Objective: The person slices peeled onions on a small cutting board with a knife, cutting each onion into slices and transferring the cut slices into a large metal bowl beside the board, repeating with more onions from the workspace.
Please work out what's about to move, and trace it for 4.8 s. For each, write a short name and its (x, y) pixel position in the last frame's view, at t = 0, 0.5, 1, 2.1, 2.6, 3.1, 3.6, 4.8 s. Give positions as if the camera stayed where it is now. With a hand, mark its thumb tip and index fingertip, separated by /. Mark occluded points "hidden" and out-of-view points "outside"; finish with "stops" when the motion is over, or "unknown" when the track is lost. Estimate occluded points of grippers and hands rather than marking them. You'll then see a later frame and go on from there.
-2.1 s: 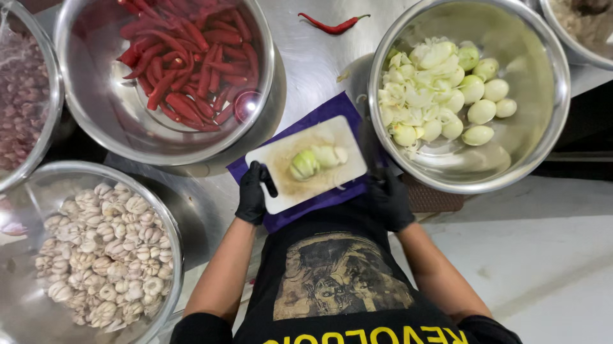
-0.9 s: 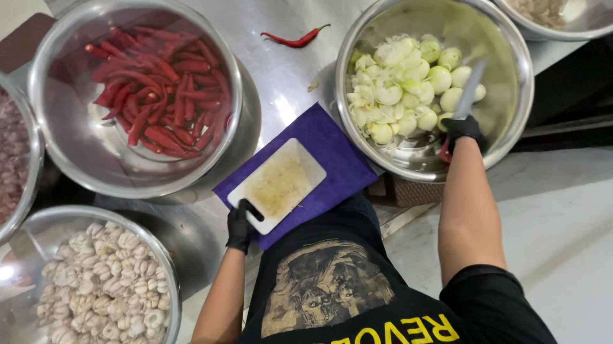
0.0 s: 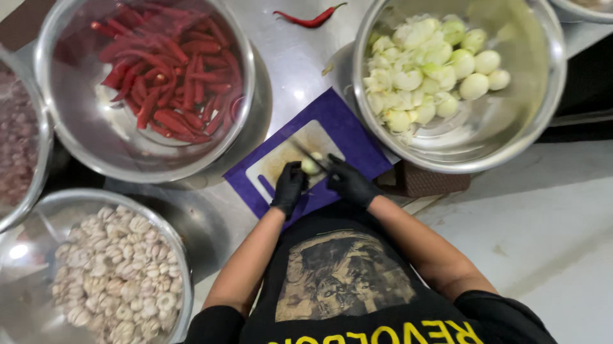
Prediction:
kitchen knife: (312, 158) (330, 138) (317, 157) (311, 168) (346, 145) (504, 92) (505, 80) (319, 171)
peeled onion: (312, 163) (307, 157) (298, 161) (309, 180) (314, 153) (364, 125) stops
peeled onion: (473, 87) (473, 87) (473, 87) (473, 87) (473, 87) (473, 87) (481, 102) (309, 174)
left hand: (303, 168)/(303, 162) (309, 154)/(303, 145) (313, 162)/(300, 153) (327, 184)/(308, 169) (331, 155)/(314, 138) (331, 145)/(322, 127) (304, 195)/(303, 185) (322, 176)/(300, 168)
right hand: (332, 180)/(323, 159) (344, 164)/(346, 159) (336, 180)/(345, 174) (332, 186)/(339, 179) (359, 168)/(367, 166) (470, 105)/(468, 123) (462, 96)/(496, 85) (341, 192)/(348, 185)

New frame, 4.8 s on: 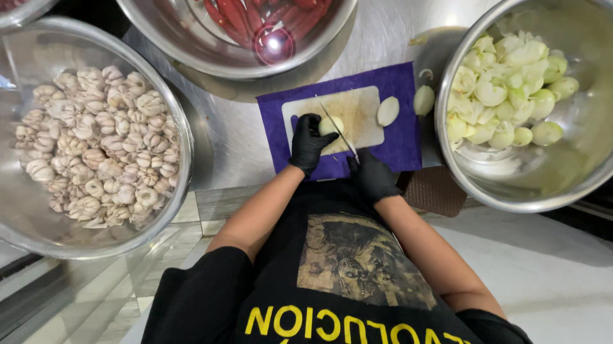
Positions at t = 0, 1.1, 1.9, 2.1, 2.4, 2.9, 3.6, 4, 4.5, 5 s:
kitchen knife: (338, 130) (351, 106) (354, 126) (364, 117) (361, 121) (355, 126) (346, 124) (345, 128) (348, 138) (349, 146)
peeled onion: (330, 127) (341, 112) (335, 131) (336, 130) (331, 133) (342, 129) (340, 131) (340, 132) (337, 132) (343, 131)
onion half: hidden hidden (367, 126) (373, 119) (377, 120) (386, 121) stops
left hand: (337, 136)/(319, 118) (348, 109)/(332, 106) (332, 137)/(333, 117) (330, 138)/(334, 118) (323, 137)/(334, 126) (342, 138)/(344, 123) (338, 143)/(343, 133) stops
right hand: (349, 159)/(358, 156) (360, 130)/(373, 127) (359, 149)/(368, 151) (372, 141)/(380, 143) (367, 151)/(375, 147) (361, 160)/(370, 156) (355, 157)/(363, 155) (356, 163)/(362, 161) stops

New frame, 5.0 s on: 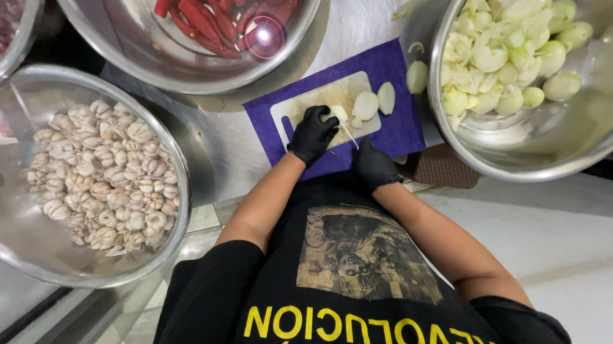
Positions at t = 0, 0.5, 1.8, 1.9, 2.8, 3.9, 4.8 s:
kitchen knife: (345, 129) (346, 128) (342, 125) (339, 116) (336, 114) (347, 109) (357, 118)
peeled onion: (334, 116) (337, 117) (342, 114) (342, 115) (341, 112) (348, 101) (350, 101)
left hand: (335, 131)/(336, 120) (338, 132)/(338, 123) (336, 132)/(337, 124) (335, 133)/(336, 125) (333, 129)/(331, 121) (334, 120)/(336, 101) (349, 115)/(342, 100)
right hand: (353, 150)/(362, 144) (356, 150)/(365, 142) (356, 150)/(366, 145) (354, 147)/(364, 140) (353, 146)/(363, 139) (359, 139)/(370, 134) (367, 146)/(378, 138)

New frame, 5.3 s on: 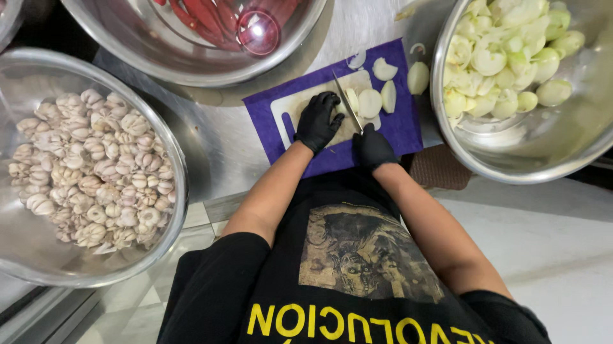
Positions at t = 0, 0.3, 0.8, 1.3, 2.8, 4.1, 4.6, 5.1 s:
kitchen knife: (349, 104) (350, 119) (344, 111) (358, 121) (356, 125) (332, 131) (333, 135) (325, 121)
left hand: (342, 117)/(338, 100) (341, 117)/(336, 101) (343, 120)/(338, 104) (343, 115)/(339, 98) (339, 114)/(342, 97) (321, 116)/(316, 117) (320, 117)/(314, 117) (319, 112)/(313, 112)
right hand: (354, 136)/(365, 133) (359, 147)/(370, 140) (359, 141)/(369, 133) (367, 151)/(377, 146) (364, 155)/(372, 150) (337, 159)/(345, 160) (342, 160)/(350, 161) (334, 155)/(342, 152)

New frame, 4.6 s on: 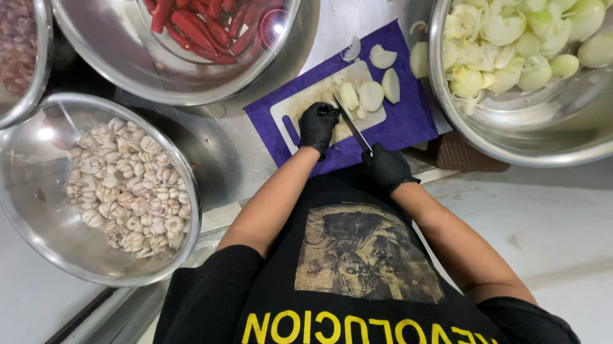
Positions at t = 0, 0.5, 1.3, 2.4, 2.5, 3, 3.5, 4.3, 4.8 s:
kitchen knife: (353, 128) (344, 114) (421, 93) (395, 27) outside (357, 28) (353, 71) (359, 104) (361, 114)
onion half: (391, 85) (391, 85) (383, 90) (310, 140) (310, 141) (310, 141) (309, 141) (318, 112) (328, 116)
left hand: (339, 111)/(333, 112) (337, 106)/(331, 107) (377, 96)/(386, 72) (318, 127)/(325, 125) (317, 127)/(325, 124) (317, 128)/(325, 126) (318, 129)/(325, 128) (330, 124)/(323, 113) (345, 120)/(338, 105)
right hand: (364, 153)/(374, 153) (357, 148)/(366, 144) (410, 132)/(417, 130) (387, 63)/(407, 52) (385, 40)/(407, 28) (366, 55)/(375, 35) (376, 93)/(379, 87) (376, 129)/(384, 126) (374, 138)/(379, 129)

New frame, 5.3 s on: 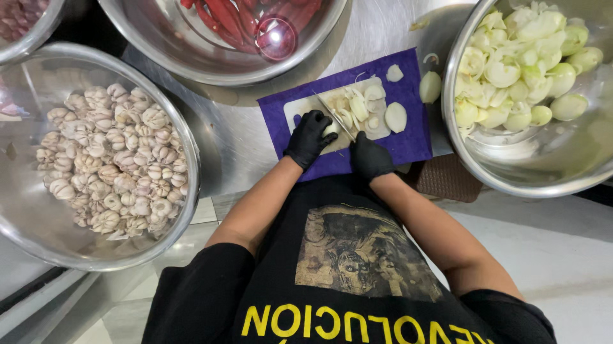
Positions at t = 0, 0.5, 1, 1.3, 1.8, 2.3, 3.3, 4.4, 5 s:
kitchen knife: (337, 119) (351, 130) (351, 137) (341, 120) (345, 125) (351, 141) (350, 140) (345, 145) (350, 147)
onion half: (330, 127) (336, 123) (338, 125) (337, 127) (339, 127) stops
left hand: (335, 137)/(330, 122) (338, 137)/(336, 123) (340, 137)/(336, 123) (340, 139)/(336, 127) (340, 142)/(336, 130) (341, 143)/(335, 134) (343, 142)/(337, 133) (337, 144)/(333, 142) (338, 145)/(336, 140)
right hand: (355, 149)/(362, 146) (363, 154)/(372, 148) (364, 158)/(373, 154) (359, 149)/(367, 145) (361, 152)/(371, 149) (362, 156)/(373, 152) (363, 159)/(374, 155) (364, 167)/(373, 164) (366, 170)/(376, 163)

